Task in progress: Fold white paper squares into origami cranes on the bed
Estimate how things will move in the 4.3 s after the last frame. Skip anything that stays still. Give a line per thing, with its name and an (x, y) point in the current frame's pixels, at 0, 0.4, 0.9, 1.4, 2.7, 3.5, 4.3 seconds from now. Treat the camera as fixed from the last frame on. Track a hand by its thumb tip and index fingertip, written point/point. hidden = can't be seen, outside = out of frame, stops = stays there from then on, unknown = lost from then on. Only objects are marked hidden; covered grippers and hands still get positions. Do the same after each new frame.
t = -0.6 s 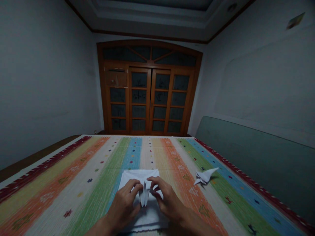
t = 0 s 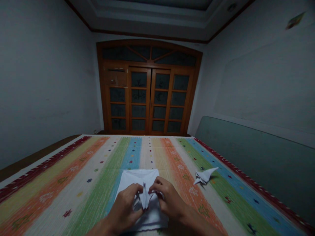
white origami paper: (145, 196) (148, 197) (149, 197) (150, 194) (148, 190) (150, 184) (141, 188)
left hand: (139, 206)/(143, 197) (144, 208)/(146, 197) (148, 202)/(143, 203) (146, 199)/(142, 203) (135, 188)/(140, 192) (145, 194)/(144, 198) (143, 184)/(138, 192)
right hand: (160, 198)/(148, 196) (157, 199)/(149, 198) (158, 198)/(149, 199) (159, 197)/(150, 194) (157, 193)/(154, 190) (156, 188)/(153, 186) (152, 205)/(143, 203)

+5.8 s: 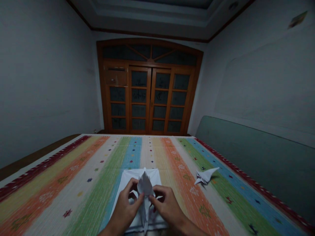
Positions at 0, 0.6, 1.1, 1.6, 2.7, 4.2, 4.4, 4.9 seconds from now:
left hand: (146, 192)/(144, 190) (146, 191)/(145, 187) (144, 190)/(143, 189) (149, 196)/(147, 188) (144, 186)/(139, 182) (144, 188)/(140, 177) (144, 192)/(145, 190) (139, 192)/(141, 188)
right hand: (145, 195)/(144, 199) (150, 199)/(157, 197) (151, 194)/(155, 192) (149, 195)/(153, 189) (153, 192)/(150, 189) (153, 189)/(155, 190) (153, 188)/(155, 191) (149, 193)/(153, 195)

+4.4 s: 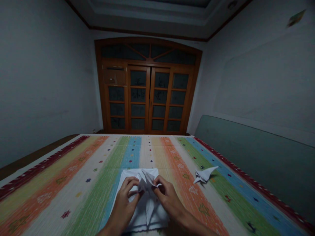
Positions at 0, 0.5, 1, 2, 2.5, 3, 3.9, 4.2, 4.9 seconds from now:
left hand: (143, 191)/(144, 190) (138, 192)/(140, 188) (143, 191)/(142, 188) (135, 203)/(147, 189) (134, 203)/(146, 197) (133, 205)/(139, 178) (127, 193)/(133, 174) (133, 196)/(142, 177) (130, 178)/(132, 179)
right hand: (152, 187)/(154, 190) (148, 192)/(152, 195) (146, 206)/(142, 203) (145, 192)/(149, 186) (149, 194)/(153, 186) (155, 191)/(158, 181) (160, 181)/(161, 182) (158, 183)/(159, 181) (162, 180)/(162, 186)

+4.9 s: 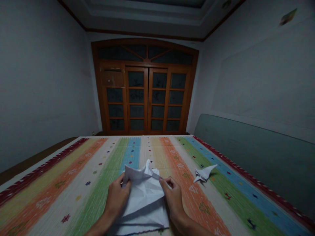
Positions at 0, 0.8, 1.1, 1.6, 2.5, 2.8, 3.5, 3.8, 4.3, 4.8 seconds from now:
white origami paper: (143, 189) (147, 201) (147, 187) (148, 192) (143, 192) (143, 197) stops
left hand: (130, 179)/(132, 181) (134, 205)/(146, 193) (133, 200)/(141, 187) (136, 186)/(140, 190) (129, 178)/(127, 178) (124, 190)/(129, 181) (138, 200)/(143, 184) (140, 202)/(142, 183) (138, 199)/(141, 184) (133, 190)/(137, 192)
right hand: (162, 180)/(163, 186) (148, 190)/(148, 185) (154, 185)/(153, 178) (160, 180)/(157, 179) (164, 178)/(160, 175) (161, 189)/(153, 186) (147, 212)/(144, 189) (151, 205)/(147, 186) (188, 179)/(181, 172) (202, 178)/(196, 171)

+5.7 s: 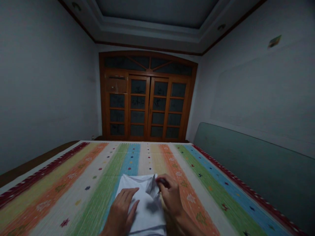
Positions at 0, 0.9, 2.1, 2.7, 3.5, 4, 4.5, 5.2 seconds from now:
white origami paper crane: (154, 188) (134, 197) (137, 200) (137, 198) (141, 201) (139, 202) (136, 204) (140, 198)
left hand: (138, 203)/(140, 194) (133, 203)/(132, 208) (138, 199)/(136, 202) (134, 195)/(132, 195) (139, 203)/(133, 193) (136, 197)/(131, 191) (134, 196)/(129, 194) (135, 202)/(138, 186)
right hand: (159, 181)/(156, 184) (139, 202)/(141, 181) (137, 198)/(135, 202) (139, 196)/(144, 202) (140, 197)/(142, 202) (144, 200)/(142, 200) (144, 199)/(140, 199) (142, 202)/(142, 199)

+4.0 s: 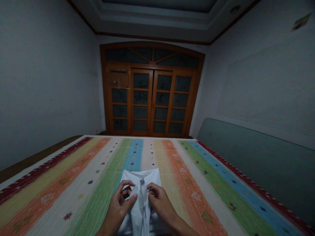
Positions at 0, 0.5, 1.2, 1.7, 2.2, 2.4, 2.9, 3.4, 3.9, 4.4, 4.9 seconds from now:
white origami paper crane: (142, 201) (139, 202) (142, 197) (140, 202) (136, 203) (136, 203) (137, 204) (137, 202) (136, 202) (139, 197) (143, 190)
left hand: (138, 194)/(134, 187) (137, 193)/(131, 190) (138, 199)/(141, 182) (137, 202)/(140, 190) (133, 203)/(138, 189) (133, 203)/(136, 189) (135, 207)/(138, 194) (132, 199)/(134, 201) (134, 197)/(134, 195) (132, 199)/(134, 192) (136, 200)/(137, 193)
right hand: (147, 197)/(145, 196) (147, 195)/(143, 195) (145, 198)/(145, 195) (141, 207)/(141, 204) (148, 205)/(145, 205) (149, 204)/(146, 203) (149, 203)/(145, 199) (148, 197)/(149, 199) (148, 196)/(148, 198) (152, 189)/(151, 190) (156, 181)/(157, 185)

